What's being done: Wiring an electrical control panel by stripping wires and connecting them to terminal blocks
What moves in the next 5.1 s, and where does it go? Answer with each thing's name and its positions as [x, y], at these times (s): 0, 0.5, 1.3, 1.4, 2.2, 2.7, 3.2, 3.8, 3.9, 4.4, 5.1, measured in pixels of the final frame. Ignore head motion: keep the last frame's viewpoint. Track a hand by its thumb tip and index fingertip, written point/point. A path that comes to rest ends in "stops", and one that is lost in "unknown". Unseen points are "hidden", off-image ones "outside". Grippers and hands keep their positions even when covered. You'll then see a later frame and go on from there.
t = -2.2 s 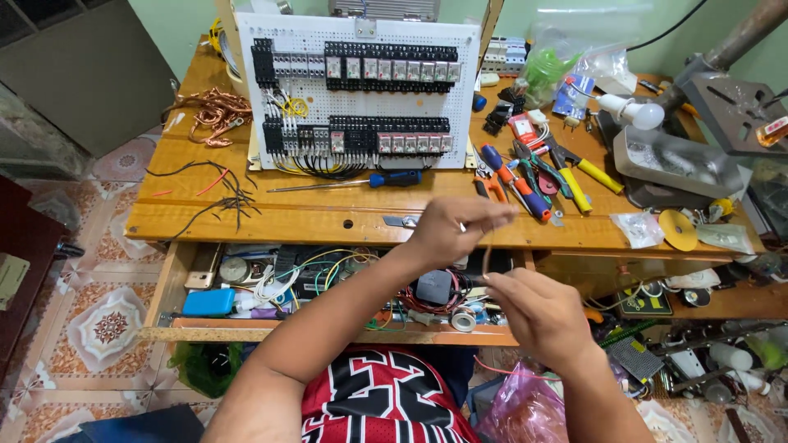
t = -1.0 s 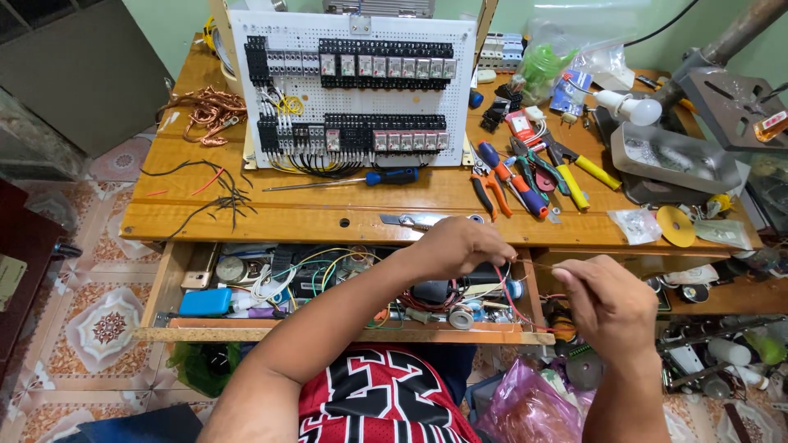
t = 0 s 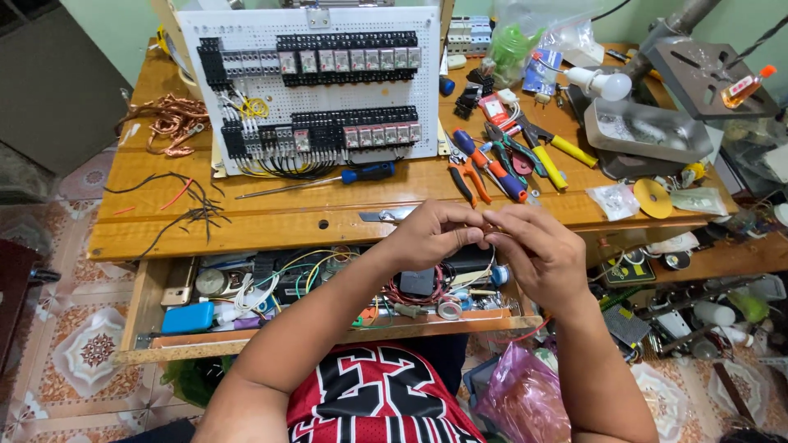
red wire with stripped copper end: [486, 229] [487, 232] [487, 239] [485, 238] [479, 227] [483, 227] [482, 235] [472, 218] [476, 224] [471, 237] [481, 230]
left hand: [487, 231]/[501, 224] [483, 231]/[490, 240] [486, 242]/[487, 229] [483, 243]/[484, 223] [474, 218]/[476, 220] [476, 218]/[477, 214] [477, 237]/[482, 236] [469, 212]/[470, 218] [471, 217]/[473, 221] [487, 192]/[493, 190] [481, 196]/[489, 192]
right hand: [488, 233]/[485, 216] [486, 242]/[481, 234] [489, 239]/[488, 236] [486, 238]/[481, 235] [484, 219]/[482, 220] [491, 218]/[486, 221] [486, 235]/[484, 234] [497, 223]/[498, 222] [498, 220]/[499, 220] [482, 218]/[482, 221] [486, 228]/[483, 227]

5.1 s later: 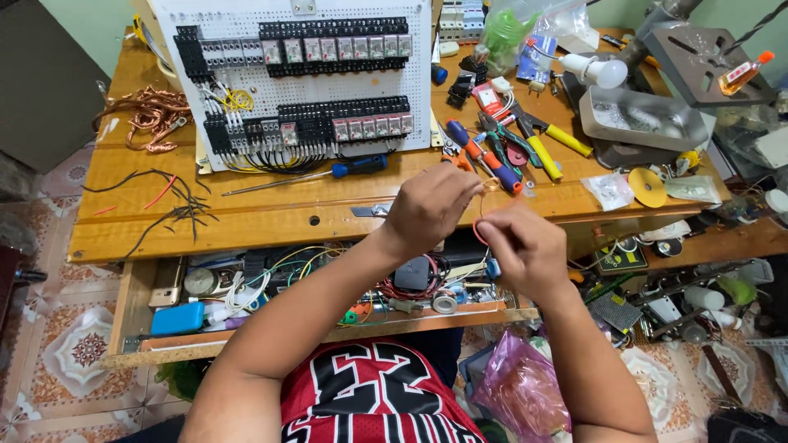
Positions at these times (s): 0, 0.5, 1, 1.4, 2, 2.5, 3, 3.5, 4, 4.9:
red wire with stripped copper end: [477, 226] [494, 217] [499, 241] [496, 249] [486, 239] [464, 242] [460, 229] [467, 218] [465, 230] [464, 235]
left hand: [476, 191]/[485, 186] [489, 212]/[494, 208] [492, 241]/[499, 241] [487, 248]/[485, 251] [480, 244]/[482, 241] [459, 241]/[467, 241] [449, 225]/[455, 219] [459, 209]/[459, 205] [460, 231]/[461, 227] [463, 240]/[470, 220]
right hand: [481, 224]/[478, 223] [494, 223]/[491, 224] [500, 235]/[498, 242] [505, 243]/[501, 243] [492, 251]/[488, 250] [469, 255]/[466, 252] [473, 231]/[471, 228] [472, 237]/[470, 233] [465, 237]/[463, 235] [471, 231]/[469, 228]

